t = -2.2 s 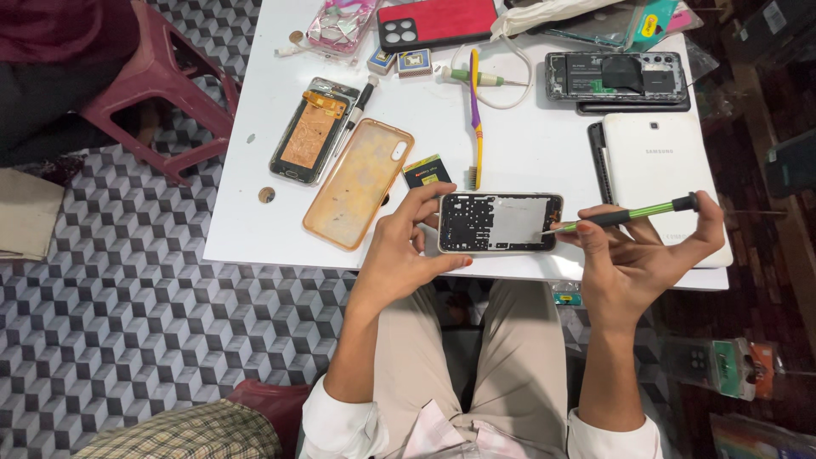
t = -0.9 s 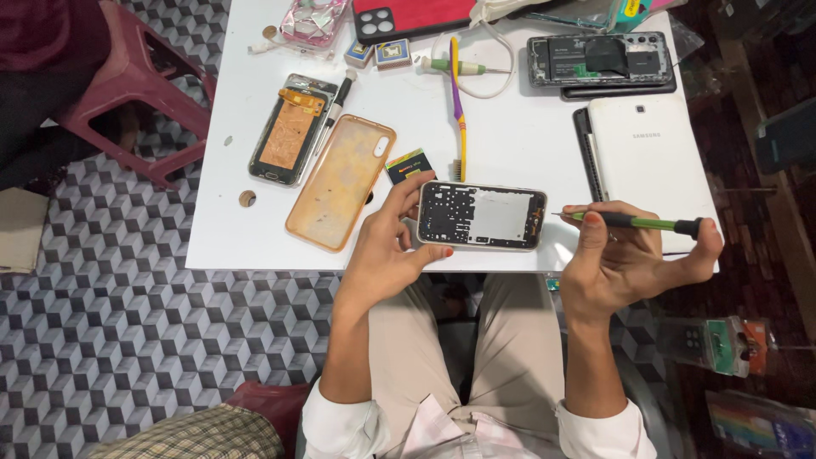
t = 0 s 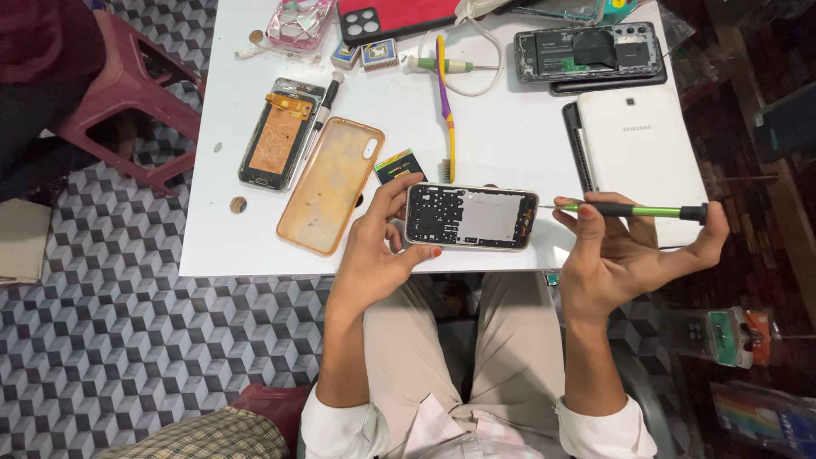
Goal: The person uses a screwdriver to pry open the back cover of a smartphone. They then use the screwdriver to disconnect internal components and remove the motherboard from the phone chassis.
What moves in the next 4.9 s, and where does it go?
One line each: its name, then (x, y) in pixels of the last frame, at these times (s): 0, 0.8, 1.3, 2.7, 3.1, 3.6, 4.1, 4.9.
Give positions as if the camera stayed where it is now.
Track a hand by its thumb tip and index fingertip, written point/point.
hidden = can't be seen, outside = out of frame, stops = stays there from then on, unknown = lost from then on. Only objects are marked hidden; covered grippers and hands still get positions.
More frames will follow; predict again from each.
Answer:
opened smartphone chassis: (471, 217) (470, 216) (468, 215) (463, 230) (463, 231) (461, 230) (466, 231) (465, 237)
green and black screwdriver: (624, 209) (603, 223) (593, 218) (548, 190) (557, 204) (571, 229) (571, 274) (650, 244)
left hand: (440, 255)/(416, 177) (442, 257)/(416, 177) (439, 258)/(415, 176) (428, 265)/(430, 192) (455, 266)/(435, 201) (457, 265)/(433, 199) (463, 262)/(438, 204) (460, 270)/(440, 203)
right hand: (594, 202)/(693, 209) (579, 218)/(656, 204) (559, 209)/(641, 208) (522, 202)/(577, 158) (529, 209)/(592, 176) (535, 224)/(617, 212) (541, 253)/(556, 264) (626, 228)/(726, 234)

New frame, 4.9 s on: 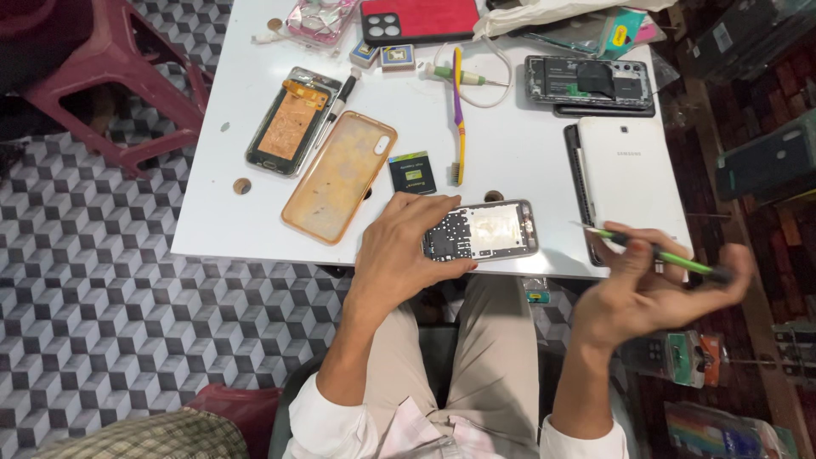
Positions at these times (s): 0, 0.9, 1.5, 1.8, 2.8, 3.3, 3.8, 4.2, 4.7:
opened smartphone chassis: (478, 232) (487, 238) (493, 241) (492, 241) (487, 235) (491, 230) stops
green and black screwdriver: (650, 251) (597, 218) (579, 206) (546, 180) (549, 199) (592, 199) (502, 245) (565, 249) (601, 204)
left hand: (470, 264)/(456, 197) (485, 240)/(461, 197) (474, 281)/(458, 196) (460, 278)/(455, 207) (460, 278)/(444, 208) (457, 266)/(444, 191) stops
right hand: (630, 235)/(719, 247) (577, 211)/(658, 198) (560, 205)/(632, 173) (538, 186)/(602, 136) (535, 200)/(600, 172) (579, 198)/(653, 164) (494, 246)/(545, 238) (540, 237)/(613, 238) (595, 204)/(677, 191)

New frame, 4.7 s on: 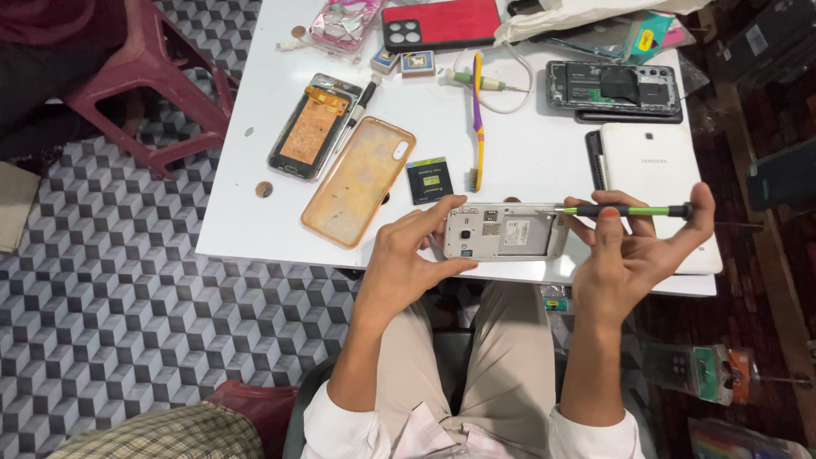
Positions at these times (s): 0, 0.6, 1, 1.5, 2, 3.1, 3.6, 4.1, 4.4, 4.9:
opened smartphone chassis: (505, 232) (498, 222) (499, 218) (506, 224) (500, 227) (471, 215) (463, 212) (473, 214) (471, 213) (466, 212)
green and black screwdriver: (617, 210) (569, 210) (570, 214) (579, 217) (570, 250) (526, 308) (579, 277) (540, 309) (535, 302) (520, 294)
left hand: (472, 266)/(462, 194) (471, 256)/(447, 184) (493, 219)/(439, 191) (499, 219)/(437, 205) (489, 226)/(431, 182) (429, 163)/(468, 136) (429, 157)/(470, 137) (442, 161)/(483, 145) (440, 159)/(482, 140) (435, 158)/(474, 141)
right hand: (611, 211)/(697, 197) (512, 230)/(551, 205) (504, 225)/(552, 230) (508, 223)/(560, 229) (516, 242)/(543, 235) (487, 299)/(500, 271) (569, 259)/(533, 265) (528, 305)/(519, 287) (521, 304)/(531, 290) (518, 302)/(514, 282)

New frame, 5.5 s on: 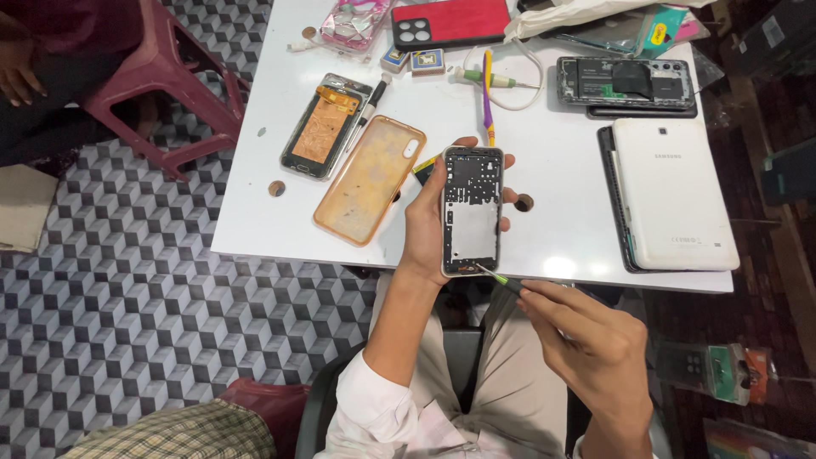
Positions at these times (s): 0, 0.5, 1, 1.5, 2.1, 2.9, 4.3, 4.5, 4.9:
opened smartphone chassis: (472, 210) (466, 207) (469, 212) (472, 212) (475, 213) (471, 214) (454, 210) (457, 208) (463, 210)
green and black screwdriver: (530, 296) (523, 301) (520, 305) (518, 309) (522, 302) (533, 315) (527, 308) (532, 303) (536, 297)
left hand: (437, 158)/(475, 138) (426, 161)/(461, 139) (437, 162)/(472, 142) (435, 160)/(473, 140) (439, 161)/(481, 141) (432, 164)/(477, 140) (406, 169)/(439, 139) (411, 166)/(446, 136) (421, 166)/(457, 143)
right hand: (528, 304)/(530, 288) (522, 312)/(511, 279) (514, 315)/(504, 282) (497, 310)/(498, 282) (500, 302)/(501, 273) (521, 317)/(513, 288) (518, 303)/(512, 277) (523, 304)/(512, 277) (525, 302)/(502, 279)

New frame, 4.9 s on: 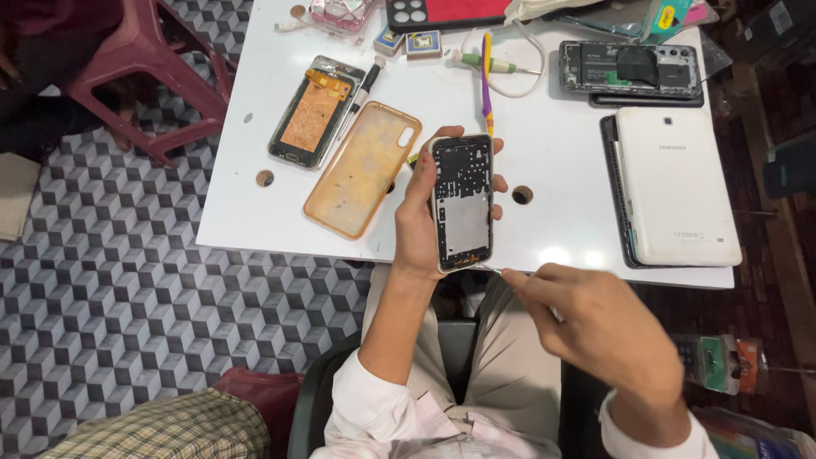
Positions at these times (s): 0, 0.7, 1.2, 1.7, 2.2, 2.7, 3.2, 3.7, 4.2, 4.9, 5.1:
opened smartphone chassis: (462, 201) (453, 202) (455, 203) (458, 203) (463, 206) (455, 200) (454, 201) (460, 202) (462, 206) (467, 203) (477, 213)
green and black screwdriver: (535, 292) (516, 304) (504, 310) (529, 305) (532, 281) (508, 286) (507, 296) (528, 302) (529, 300) (531, 295) (535, 291)
left hand: (419, 155)/(456, 131) (411, 157)/(439, 131) (408, 156)/(439, 128) (417, 153)/(454, 128) (432, 157)/(469, 135) (417, 155)/(449, 130) (409, 158)/(435, 132) (417, 158)/(450, 129) (425, 161)/(459, 133) (438, 152)/(475, 133) (451, 162)/(489, 144)
right hand: (524, 296)/(500, 273) (510, 306)/(497, 273) (505, 312)/(493, 280) (519, 308)/(502, 276) (530, 291)/(493, 276) (505, 317)/(498, 285) (499, 300)/(494, 264) (522, 305)/(508, 271) (524, 303)/(504, 270) (521, 300)/(500, 273) (529, 295)/(505, 278)

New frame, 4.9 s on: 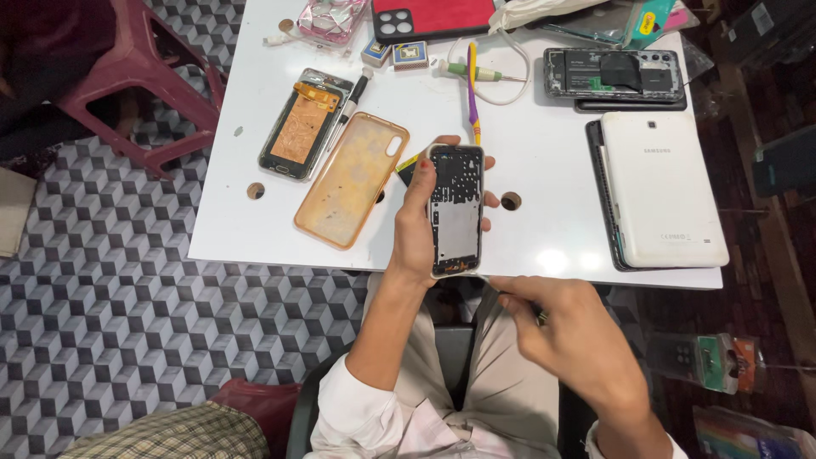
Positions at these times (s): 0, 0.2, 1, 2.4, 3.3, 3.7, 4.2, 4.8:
opened smartphone chassis: (455, 210) (465, 221) (450, 213) (440, 214) (448, 212) (441, 207) (432, 204) (442, 209)
green and black screwdriver: (522, 300) (526, 295) (502, 301) (494, 315) (521, 305) (496, 286) (496, 299) (507, 295)
left hand: (424, 162)/(460, 142) (437, 171)/(474, 152) (406, 168)/(434, 144) (395, 174)/(424, 145) (408, 169)/(436, 139) (404, 165)/(433, 139) (388, 166)/(414, 138) (404, 162)/(435, 138)
right hand: (512, 305)/(491, 278) (520, 300)/(496, 283) (493, 299)/(489, 270) (485, 314)/(485, 290) (514, 304)/(488, 273) (494, 302)/(489, 284) (488, 322)/(476, 272) (509, 304)/(478, 276)

